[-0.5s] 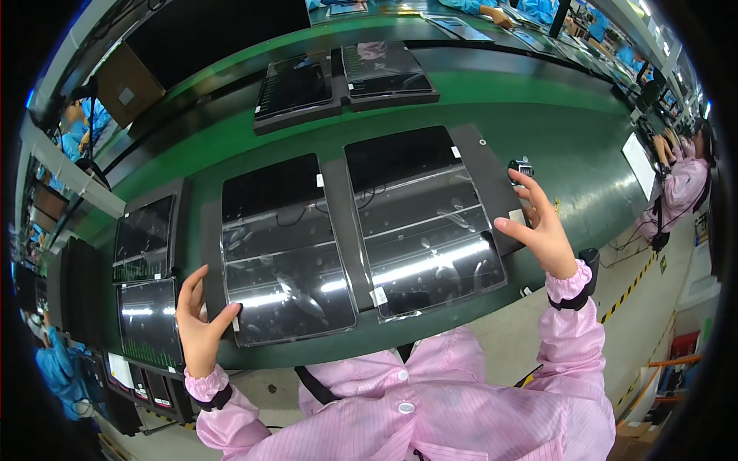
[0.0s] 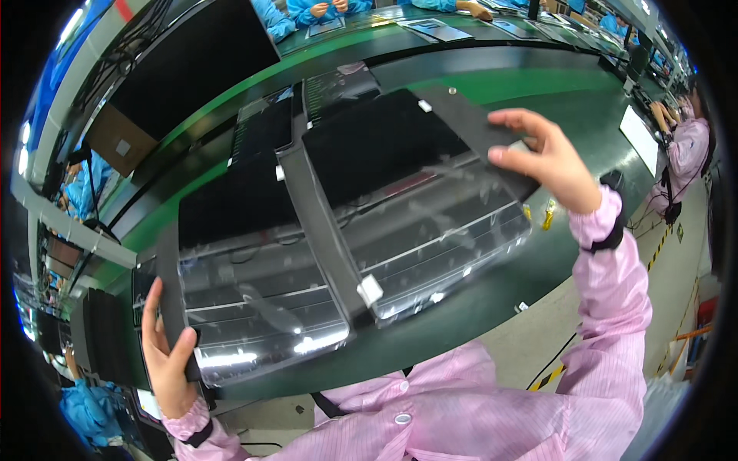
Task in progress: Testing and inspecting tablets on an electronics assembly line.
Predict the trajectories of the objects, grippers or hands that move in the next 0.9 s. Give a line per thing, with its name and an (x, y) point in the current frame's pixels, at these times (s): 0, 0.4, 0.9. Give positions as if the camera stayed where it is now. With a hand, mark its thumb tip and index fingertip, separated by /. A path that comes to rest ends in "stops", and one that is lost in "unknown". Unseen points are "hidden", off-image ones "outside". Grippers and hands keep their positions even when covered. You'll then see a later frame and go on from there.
dark foam tray holding two tablets: (323, 230) (470, 98) (472, 74)
left hand: (195, 331)/(158, 277) (388, 112)/(366, 94) (416, 83)/(383, 75)
right hand: (493, 155)/(491, 121) (555, 69)/(556, 77) (529, 62)/(541, 60)

